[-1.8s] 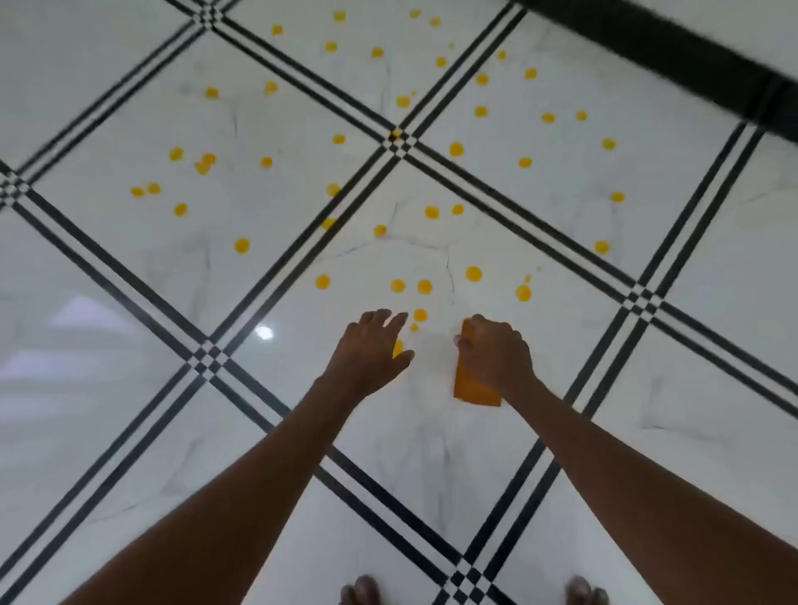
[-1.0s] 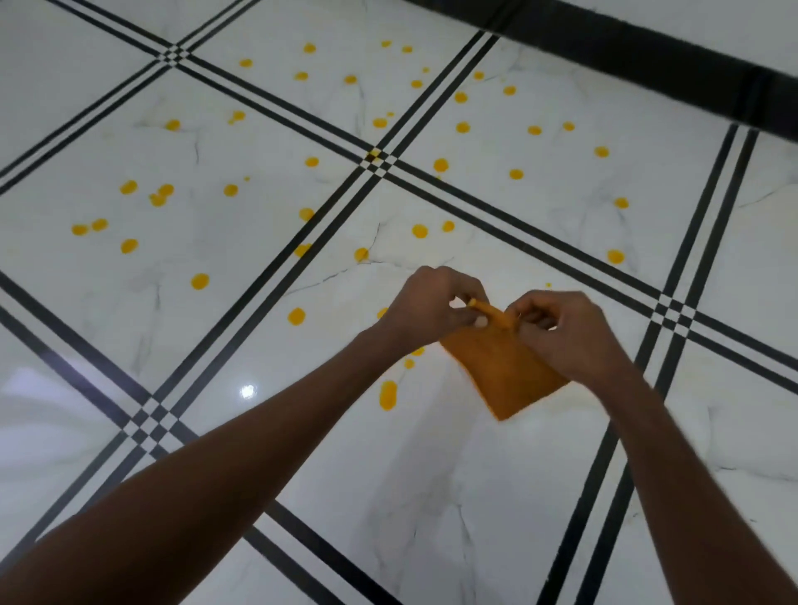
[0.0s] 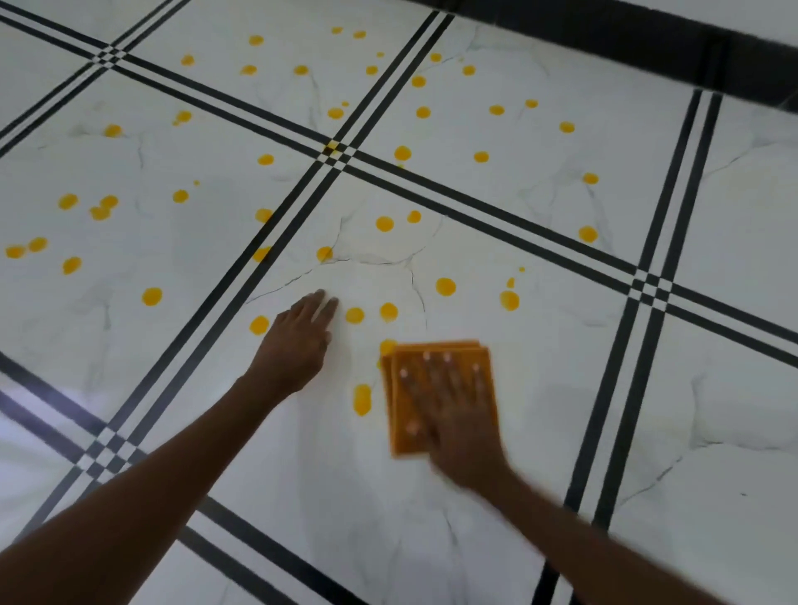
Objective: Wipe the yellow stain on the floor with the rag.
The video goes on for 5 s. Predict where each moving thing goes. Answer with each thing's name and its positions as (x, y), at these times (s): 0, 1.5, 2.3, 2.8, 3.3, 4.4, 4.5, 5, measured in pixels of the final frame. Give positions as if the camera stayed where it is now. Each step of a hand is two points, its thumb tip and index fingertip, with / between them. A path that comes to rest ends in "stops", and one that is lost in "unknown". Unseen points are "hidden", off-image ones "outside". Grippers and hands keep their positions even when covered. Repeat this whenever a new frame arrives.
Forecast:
orange rag: (439, 398) (359, 423) (381, 353) (336, 333) (341, 340) (397, 337) (451, 379) (450, 428)
left hand: (324, 335)/(328, 300) (288, 350)/(282, 304) (239, 432)/(197, 352) (242, 432)/(200, 350) (242, 431)/(199, 349) (326, 383)/(296, 289) (326, 384)/(295, 289) (343, 345)/(317, 283)
right hand: (413, 417)/(412, 366) (326, 452)/(321, 394) (339, 369)/(356, 318) (305, 356)/(308, 309) (309, 366)/(315, 317) (367, 364)/(371, 312) (415, 410)/(421, 354) (411, 459)/(425, 401)

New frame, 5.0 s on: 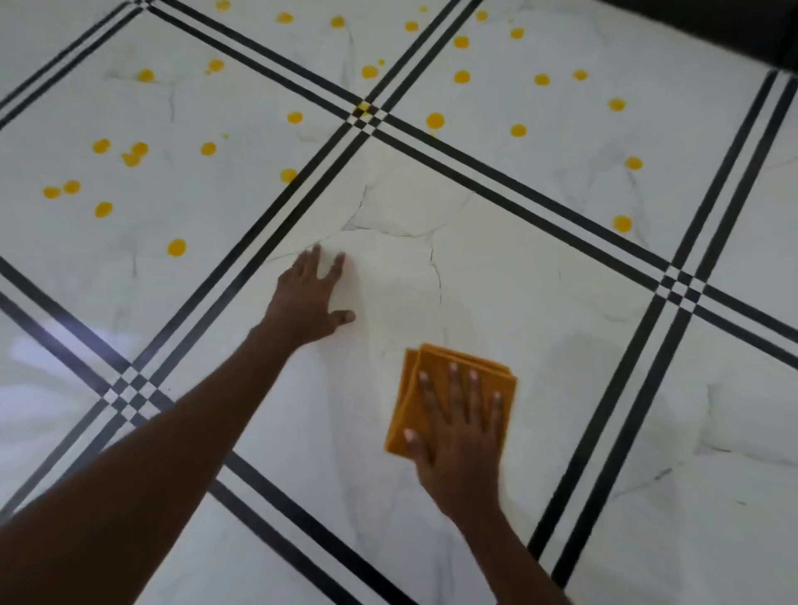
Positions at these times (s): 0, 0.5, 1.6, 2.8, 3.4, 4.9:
orange rag: (453, 405) (472, 314) (542, 235) (484, 238) (451, 200) (498, 106)
left hand: (356, 314)/(336, 249) (399, 339)/(383, 269) (417, 345)/(383, 265) (378, 273)/(351, 189) (381, 246)/(356, 157) (378, 244)/(362, 156)
right hand: (411, 430)/(431, 377) (438, 326)/(460, 283) (502, 240)/(530, 210) (438, 240)/(471, 217) (414, 211)/(438, 172) (483, 134)/(488, 120)

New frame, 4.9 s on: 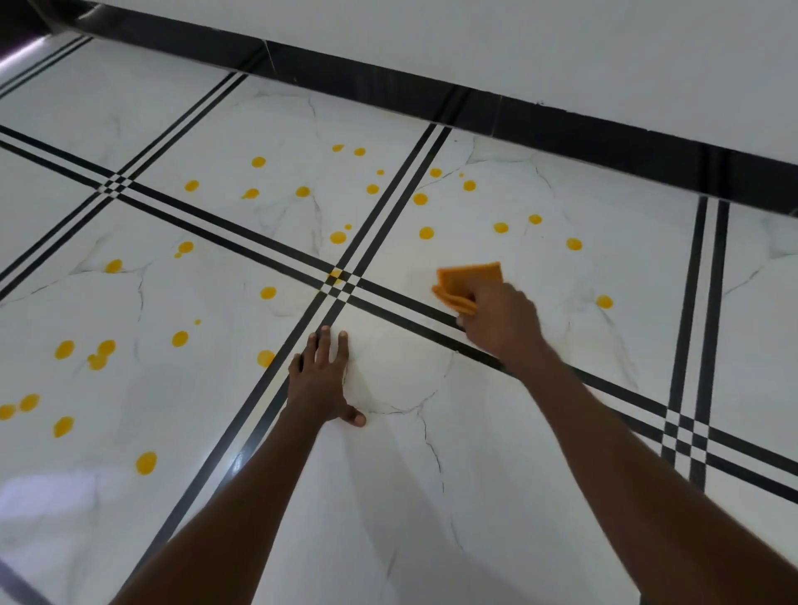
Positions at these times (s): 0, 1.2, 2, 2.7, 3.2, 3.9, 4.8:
orange rag: (469, 287) (578, 337) (561, 245) (470, 252) (483, 344) (531, 295) (428, 204)
left hand: (366, 420)/(339, 329) (410, 372)/(386, 294) (421, 350)/(423, 269) (420, 350)/(422, 269) (422, 351)/(422, 269) (423, 352)/(416, 274) (416, 345)/(401, 264)
right hand: (459, 316)/(461, 298) (553, 330)/(585, 311) (532, 239)/(559, 228) (445, 260)/(459, 233) (459, 364)/(461, 319) (505, 305)/(517, 273) (407, 216)/(417, 190)

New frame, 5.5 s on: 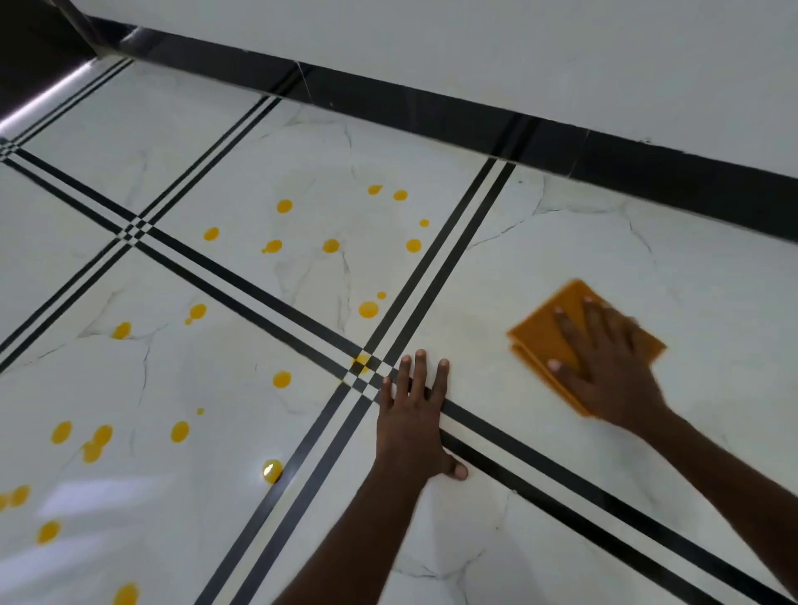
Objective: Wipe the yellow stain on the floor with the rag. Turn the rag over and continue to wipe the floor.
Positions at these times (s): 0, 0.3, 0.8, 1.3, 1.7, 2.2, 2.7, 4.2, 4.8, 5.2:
orange rag: (585, 346) (515, 252) (508, 236) (588, 294) (568, 386) (512, 389) (431, 369) (296, 474) (267, 473) (245, 502)
left hand: (463, 464)/(442, 355) (458, 468)/(443, 360) (459, 464)/(443, 357) (464, 465)/(441, 357) (466, 463)/(443, 356) (454, 479)/(399, 398) (414, 532)/(366, 448) (238, 492)/(259, 468) (166, 498)/(172, 498) (239, 518)/(222, 463)
right hand: (548, 362)/(558, 317) (476, 264)/(499, 235) (471, 244)/(493, 217) (544, 306)/(568, 269) (537, 408)/(543, 357) (481, 415)/(489, 360) (402, 397)/(415, 345) (287, 431)/(301, 400) (308, 408)/(321, 371) (261, 423)/(213, 481)

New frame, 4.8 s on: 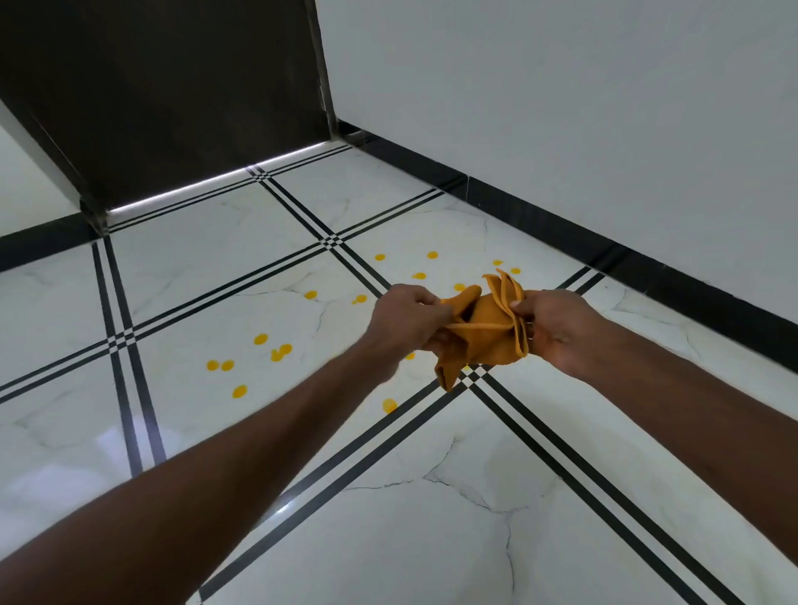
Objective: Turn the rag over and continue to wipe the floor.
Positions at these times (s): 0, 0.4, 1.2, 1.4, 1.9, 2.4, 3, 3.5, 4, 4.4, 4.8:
orange rag: (481, 329) (483, 326) (550, 318) (466, 378) (432, 375) (365, 358) (304, 402) (316, 411) (297, 381) (278, 386) (244, 432)
left hand: (450, 317)/(446, 322) (484, 327)/(465, 318) (520, 304)/(517, 287) (485, 321)/(465, 319) (414, 331)/(389, 321) (322, 337)/(318, 328) (271, 430)/(275, 419) (202, 465)/(178, 427) (199, 460)/(177, 423) (199, 460)/(177, 423) (195, 455)/(166, 419)
right hand: (511, 305)/(508, 303) (503, 296)/(492, 301) (595, 200)/(573, 220) (574, 305)/(522, 360) (474, 330)/(468, 317) (400, 306)/(393, 302) (346, 414)/(346, 415) (297, 428)/(304, 390) (278, 395)/(285, 361) (261, 404)/(263, 371) (222, 458)/(215, 417)

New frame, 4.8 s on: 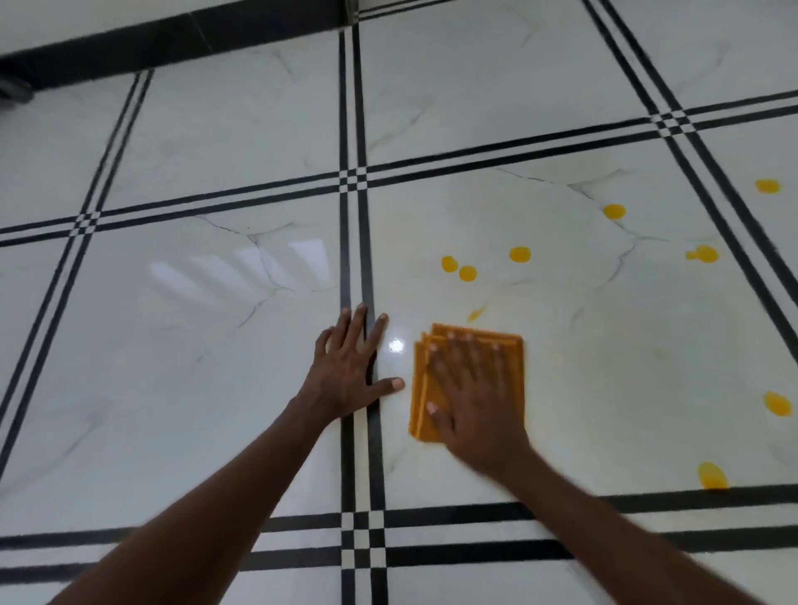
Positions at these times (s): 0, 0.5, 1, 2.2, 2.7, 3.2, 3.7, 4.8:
orange rag: (468, 384) (453, 340) (469, 346) (603, 488) (598, 451) (705, 368) outside (701, 460)
left hand: (403, 377)/(381, 313) (389, 372)/(373, 311) (390, 373)/(372, 310) (507, 359)/(482, 300) (527, 359)/(508, 299) (566, 377)/(559, 317) (561, 377)/(557, 317) (539, 339)/(502, 266)
right hand: (432, 401)/(438, 344) (417, 357)/(425, 308) (436, 367)/(438, 313) (558, 489)/(595, 438) (553, 451)/(587, 398) (661, 359)/(710, 334) (779, 420)/outside (650, 443)/(709, 416)

